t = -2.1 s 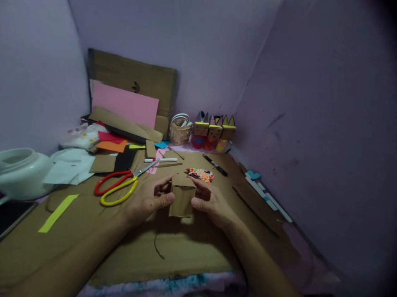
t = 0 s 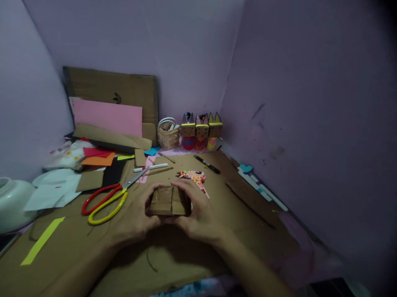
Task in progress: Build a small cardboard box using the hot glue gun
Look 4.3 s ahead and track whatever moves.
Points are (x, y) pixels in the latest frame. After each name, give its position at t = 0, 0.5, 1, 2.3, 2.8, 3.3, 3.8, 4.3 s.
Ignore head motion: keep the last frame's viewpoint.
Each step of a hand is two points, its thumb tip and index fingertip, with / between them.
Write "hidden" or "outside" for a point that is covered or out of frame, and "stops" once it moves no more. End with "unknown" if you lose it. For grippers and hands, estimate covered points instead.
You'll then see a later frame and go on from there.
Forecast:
small cardboard box: (169, 201) (165, 208) (166, 209) (166, 210) (172, 197) (173, 193) (171, 188) (172, 199)
left hand: (169, 217)/(166, 187) (161, 211)/(164, 193) (163, 211)/(163, 197) (162, 211)/(165, 197) (135, 187)/(147, 174) (154, 206)/(144, 225) (174, 209)/(161, 176) (171, 220)/(169, 183)
right hand: (165, 220)/(169, 183) (171, 221)/(161, 191) (172, 221)/(163, 193) (176, 223)/(161, 191) (169, 216)/(177, 182) (169, 207)/(177, 179) (166, 216)/(176, 183) (165, 217)/(174, 179)

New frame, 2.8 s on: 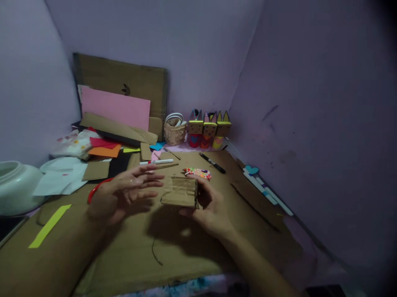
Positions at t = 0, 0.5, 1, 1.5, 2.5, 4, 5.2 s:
small cardboard box: (181, 192) (182, 189) (179, 184) (180, 195) (177, 196) (161, 186) (155, 177)
colorful patterned hot glue gun: (199, 173) (199, 173) (199, 173) (199, 173) (199, 173) (209, 164) (197, 183)
left hand: (145, 180)/(155, 167) (162, 200)/(152, 218) (182, 205)/(169, 170) (178, 216)/(176, 178) (178, 216)/(176, 180) (161, 186)/(159, 169) (163, 183)/(149, 166)
right hand: (178, 211)/(186, 178) (177, 202)/(185, 175) (172, 211)/(184, 179) (174, 212)/(181, 175) (177, 212)/(182, 175) (207, 178)/(199, 177) (194, 197)/(187, 189)

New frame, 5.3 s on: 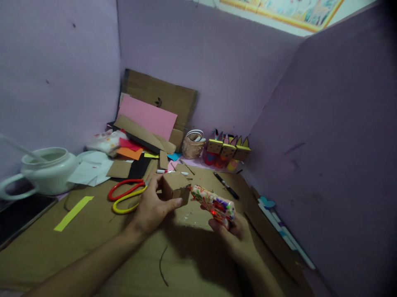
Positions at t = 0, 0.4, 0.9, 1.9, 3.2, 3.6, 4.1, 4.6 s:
colorful patterned hot glue gun: (215, 204) (211, 208) (208, 212) (218, 206) (216, 207) (219, 204) stops
left hand: (183, 197)/(171, 176) (185, 198)/(169, 177) (175, 196)/(161, 171) (181, 198)/(170, 175) (183, 201)/(172, 177) (182, 199)/(170, 175) stops
right hand: (209, 220)/(202, 208) (207, 223)/(199, 213) (205, 227)/(197, 214) (213, 221)/(206, 213) (212, 222)/(204, 214) (216, 219)/(208, 212) stops

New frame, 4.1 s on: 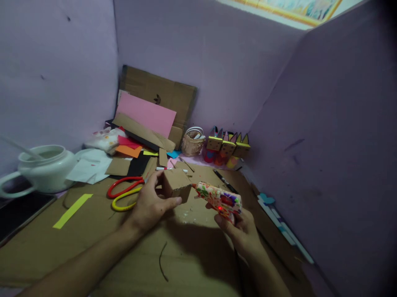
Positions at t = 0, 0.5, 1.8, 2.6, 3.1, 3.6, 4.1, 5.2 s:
small cardboard box: (177, 186) (176, 185) (174, 184) (169, 187) (170, 187) (180, 194) (182, 203) (196, 193)
colorful patterned hot glue gun: (220, 200) (220, 200) (210, 209) (213, 205) (206, 208) (211, 188) stops
left hand: (183, 197)/(170, 172) (183, 196)/(169, 172) (176, 195)/(164, 170) (168, 196)/(165, 169) (167, 196)/(167, 169) (183, 200)/(178, 176) (183, 201)/(184, 185) (103, 190)/(110, 191)
right hand: (216, 215)/(209, 208) (216, 215)/(208, 208) (208, 224)/(200, 219) (209, 219)/(203, 214) (206, 222)/(200, 217) (209, 195)/(208, 195) (183, 211)/(190, 178) (198, 201)/(198, 188)

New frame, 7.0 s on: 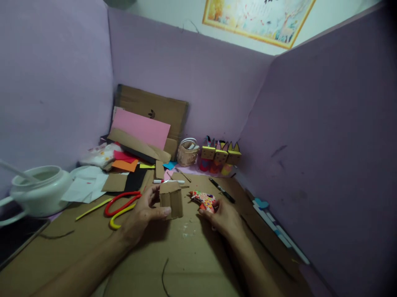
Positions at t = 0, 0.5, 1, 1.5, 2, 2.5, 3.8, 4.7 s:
colorful patterned hot glue gun: (205, 201) (214, 188) (206, 204) (207, 203) (205, 205) (205, 205) (210, 203) (212, 202)
left hand: (171, 207)/(167, 186) (171, 206)/(165, 188) (171, 207)/(160, 185) (171, 209)/(161, 186) (172, 210)/(162, 187) (171, 206)/(158, 185) stops
right hand: (203, 209)/(212, 209) (213, 199)/(209, 208) (206, 216)/(202, 228) (207, 214)/(205, 226) (204, 218)/(202, 228) (205, 219)/(202, 229) (207, 216)/(204, 227) (210, 214)/(206, 225)

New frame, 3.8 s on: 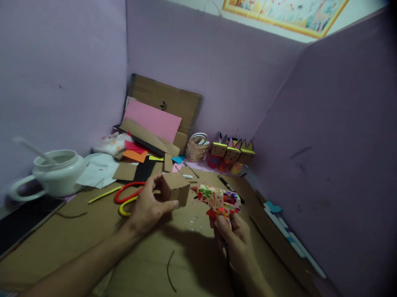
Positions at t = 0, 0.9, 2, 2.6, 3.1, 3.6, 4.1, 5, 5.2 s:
small cardboard box: (176, 190) (176, 189) (186, 201) (193, 205) (193, 206) (195, 216) stops
colorful patterned hot glue gun: (220, 200) (221, 199) (211, 193) stops
left hand: (179, 200)/(166, 178) (179, 200)/(165, 176) (186, 218)/(179, 185) (196, 226)/(189, 188) (187, 219)/(183, 190) unknown
right hand: (217, 214)/(212, 224) (221, 213)/(214, 222) (206, 204)/(210, 188) (190, 225)/(200, 186) (193, 223)/(200, 189) (194, 240)/(202, 187) (240, 188)/(231, 186) (241, 191)/(225, 192) (241, 192)/(226, 193)

